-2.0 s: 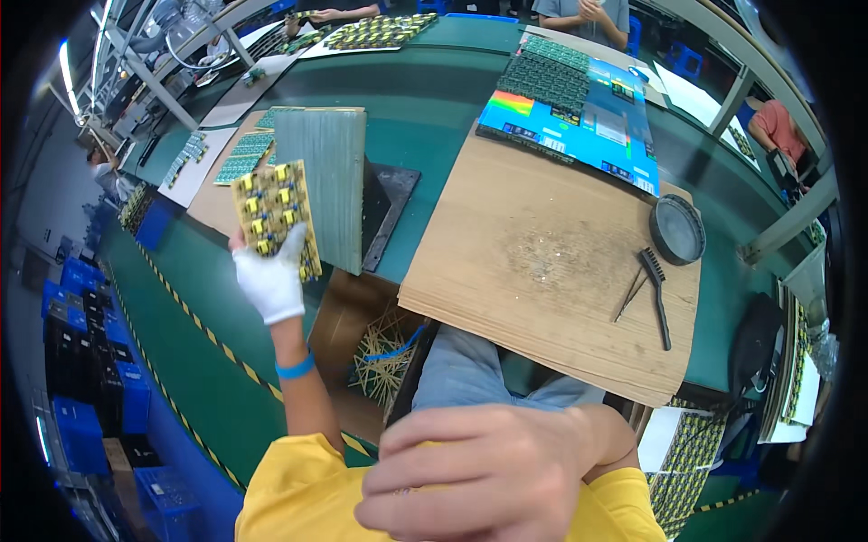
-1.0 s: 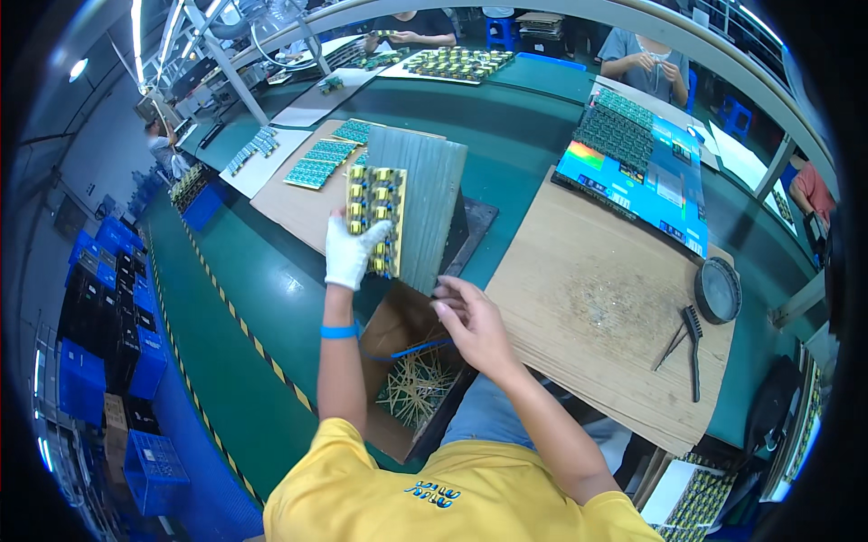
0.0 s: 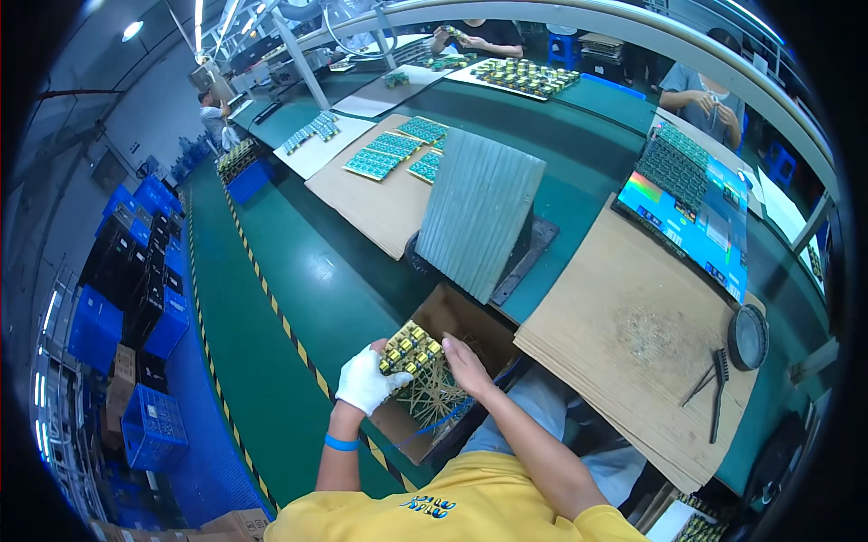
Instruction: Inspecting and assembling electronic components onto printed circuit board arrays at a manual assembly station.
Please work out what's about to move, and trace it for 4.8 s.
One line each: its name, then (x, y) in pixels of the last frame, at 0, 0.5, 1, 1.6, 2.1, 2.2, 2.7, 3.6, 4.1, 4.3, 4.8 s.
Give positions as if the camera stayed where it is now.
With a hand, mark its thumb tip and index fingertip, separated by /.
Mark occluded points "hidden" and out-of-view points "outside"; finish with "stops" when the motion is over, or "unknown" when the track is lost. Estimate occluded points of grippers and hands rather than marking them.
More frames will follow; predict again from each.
circuit board panel with yellow components: (410, 352) (439, 306) (447, 193) (455, 179) (446, 183) (434, 196) (400, 314) (388, 312) (509, 329) (554, 333) (619, 305)
left hand: (408, 375)/(383, 338) (433, 311)/(403, 290) (455, 203)/(424, 185) (461, 193)/(428, 177) (454, 187)/(434, 170) (443, 199)/(425, 181) (408, 314)/(389, 297) (401, 314)/(377, 302) (483, 321)/(480, 288) (523, 319)/(522, 284) (595, 317)/(596, 288)
right hand: (440, 345)/(449, 327) (467, 338)/(468, 322) (538, 313)/(535, 305) (532, 322)/(529, 316) (533, 318)/(530, 311) (535, 318)/(533, 310) (456, 227)/(476, 174) (423, 318)/(429, 290) (518, 323)/(527, 281) (549, 338)/(577, 285) (624, 344)/(639, 320)

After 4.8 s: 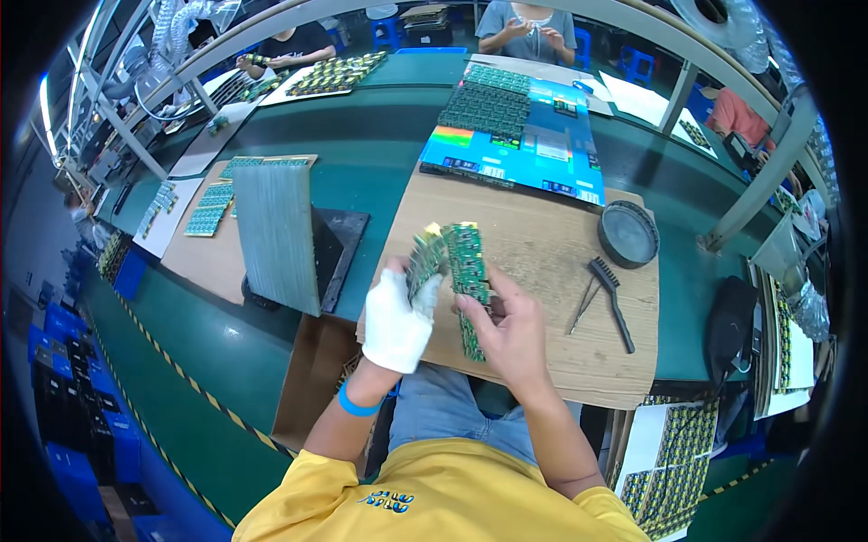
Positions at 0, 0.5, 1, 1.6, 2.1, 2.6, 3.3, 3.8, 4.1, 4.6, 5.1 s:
circuit board panel with yellow components: (426, 271) (434, 255) (419, 271) (413, 294) (414, 282) (438, 166) (467, 146) stops
narrow green circuit board strip: (469, 287) (530, 243) (501, 140) (472, 144) (473, 135) stops
circuit board panel with yellow components: hidden hidden hidden hidden hidden hidden hidden hidden (659, 476) (634, 497) (640, 485)
left hand: (426, 287)/(415, 258) (442, 252)/(440, 235) (412, 272)/(404, 254) (403, 301)/(396, 280) (399, 290)/(391, 275) (412, 281)/(396, 265) (428, 287)/(413, 270) (422, 295)/(409, 278) (402, 279)/(395, 265) (397, 277)/(388, 264) (406, 282)/(399, 266)
right hand: (465, 302)/(475, 272) (546, 232)/(532, 219) (503, 134)/(503, 132) (470, 145)/(475, 142) (441, 160)/(446, 156) (461, 178)/(459, 159) (475, 163)/(475, 144) (477, 304)/(470, 274) (543, 466)/(530, 462) (621, 481)/(639, 482) (621, 494)/(651, 478)

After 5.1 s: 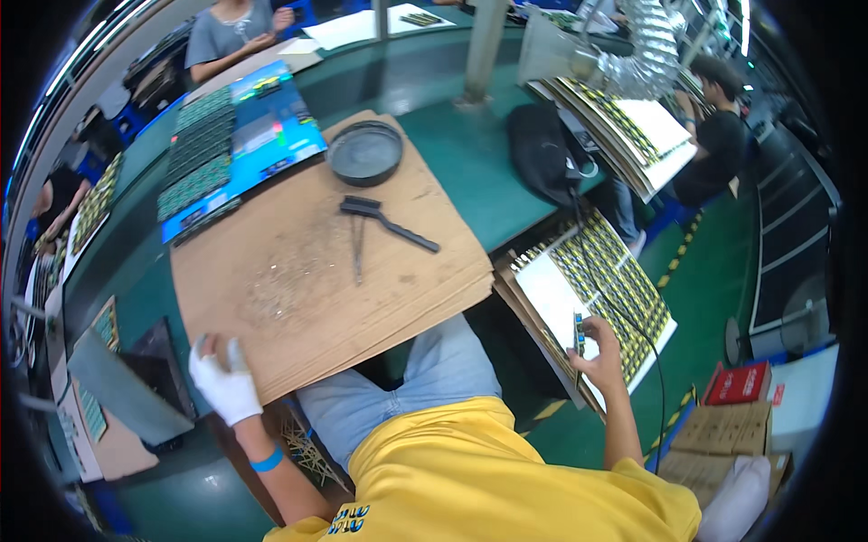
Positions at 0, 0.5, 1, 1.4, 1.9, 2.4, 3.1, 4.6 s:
circuit board panel with yellow components: (579, 335) (352, 308) (258, 315) (260, 315) (263, 295) (259, 299) (235, 341) (246, 333)
black cleaning brush: (387, 224) (387, 224) (387, 224) (387, 224) (387, 224) (387, 224) (387, 224) (371, 151)
left hand: (226, 346)/(210, 338) (327, 359)/(310, 325) (253, 343)/(243, 329) (227, 334)/(231, 320) (276, 331)/(269, 311) (275, 333)/(265, 314) (202, 350)/(228, 310) (218, 352)/(242, 320)
right hand: (567, 355)/(584, 322) (408, 264)/(392, 224) (375, 253)/(368, 229) (325, 296)/(306, 267) (319, 322)/(308, 300) (319, 327)/(307, 305) (314, 314)/(295, 291) (389, 159)/(384, 146)

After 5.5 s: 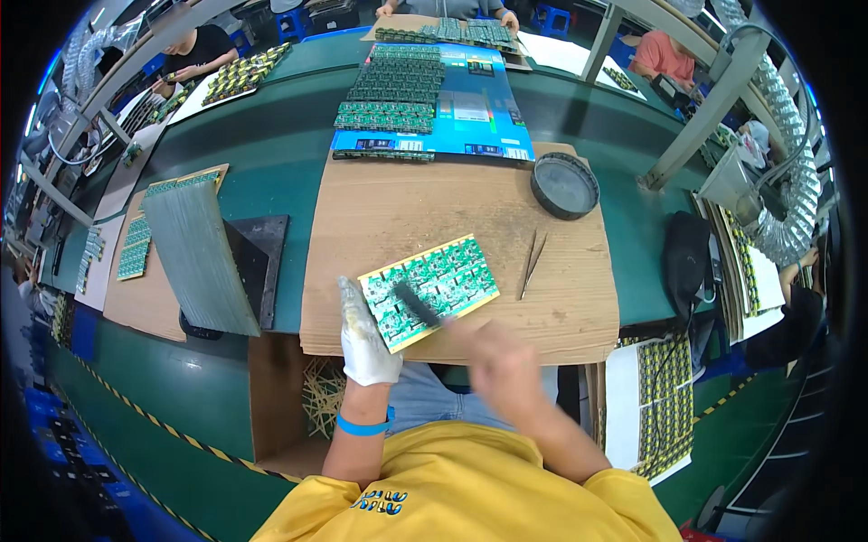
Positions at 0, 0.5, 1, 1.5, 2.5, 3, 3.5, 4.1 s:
circuit board panel with yellow components: (427, 291) (428, 290) (426, 285) (436, 293) (177, 293) (174, 263) (173, 257) (215, 343)
black cleaning brush: (431, 314) (464, 297) (590, 267) (589, 283) stops
left hand: (339, 288)/(367, 273) (354, 286)/(381, 273) (346, 292)/(367, 270) (343, 304)/(374, 283) (187, 298)/(174, 286) (180, 263)/(158, 259) (180, 249)/(170, 237) (207, 340)/(206, 321)
right hand: (470, 363)/(441, 337) (501, 329)/(481, 311) (589, 282)/(596, 270) (499, 276)/(504, 249) (347, 362)/(327, 342) (350, 354)/(336, 335) (349, 351)/(337, 335) (288, 368)/(279, 351)

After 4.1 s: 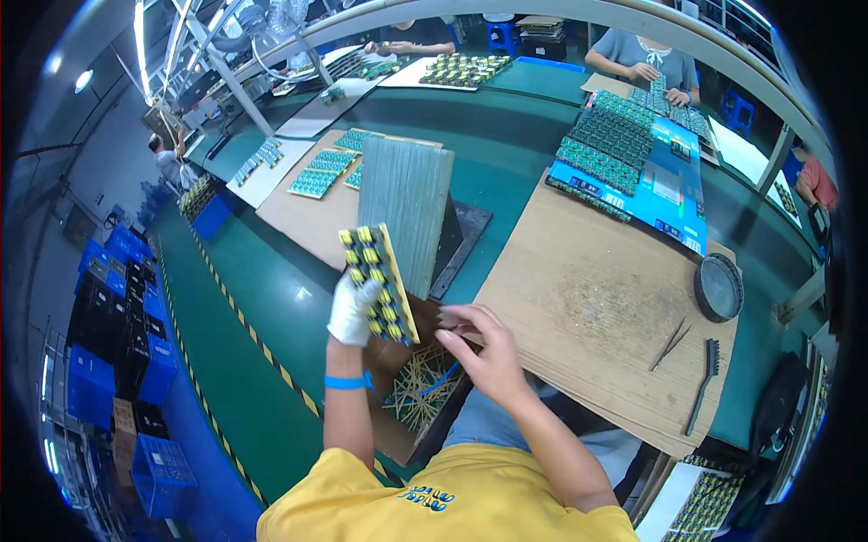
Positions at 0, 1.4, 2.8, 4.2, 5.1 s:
circuit board panel with yellow components: (380, 285) (388, 272) (338, 243) (480, 300) (525, 303)
left hand: (378, 278)/(378, 263) (397, 274)/(381, 264) (353, 243)/(331, 227) (471, 305)/(472, 286) (492, 291)/(511, 284)
right hand: (442, 336)/(442, 319) (416, 330)/(431, 312) (476, 306)/(473, 299) (494, 315)/(497, 295) (542, 319)/(543, 298)

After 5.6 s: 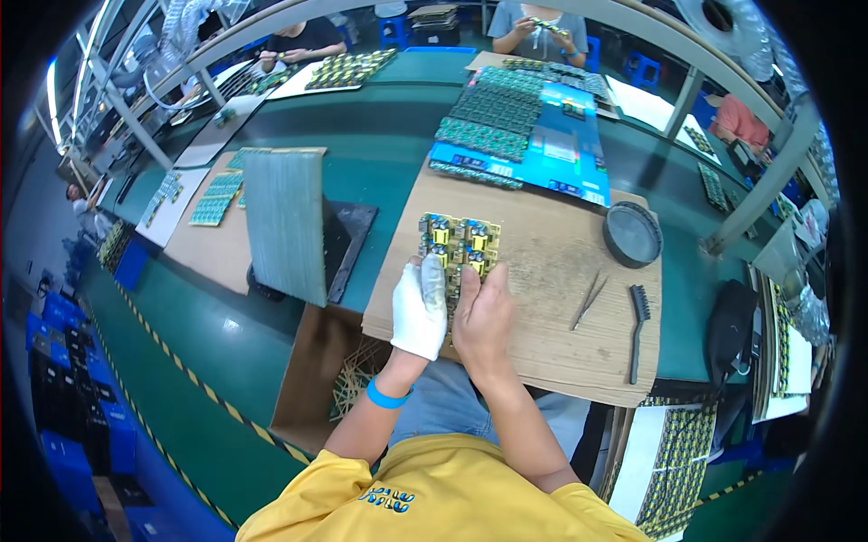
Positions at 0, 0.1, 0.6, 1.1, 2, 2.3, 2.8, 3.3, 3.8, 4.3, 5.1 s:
circuit board panel with yellow components: (457, 268) (472, 256) (485, 180) (500, 196) (488, 162) (494, 129) (572, 100) (563, 90) stops
narrow green circuit board strip: hidden hidden (593, 176) (590, 100) (564, 83) stops
left hand: (438, 261)/(436, 261) (445, 245)/(447, 250) (479, 177)/(496, 192) (494, 213)/(507, 222) (496, 219)/(501, 201) (497, 207)/(492, 179) (499, 223)/(496, 200) (497, 228)/(496, 206) (503, 221)/(499, 203) (516, 221)/(512, 206) (515, 221)/(512, 206)
right hand: (464, 267)/(477, 278) (478, 257)/(489, 271) (602, 152)/(589, 160) (590, 107)/(592, 97) (506, 184)/(494, 170) (524, 180)/(509, 147) (582, 114)/(581, 102) (572, 104)/(570, 91) (523, 94)/(533, 98) (531, 89)/(541, 93) (525, 91)/(538, 91)

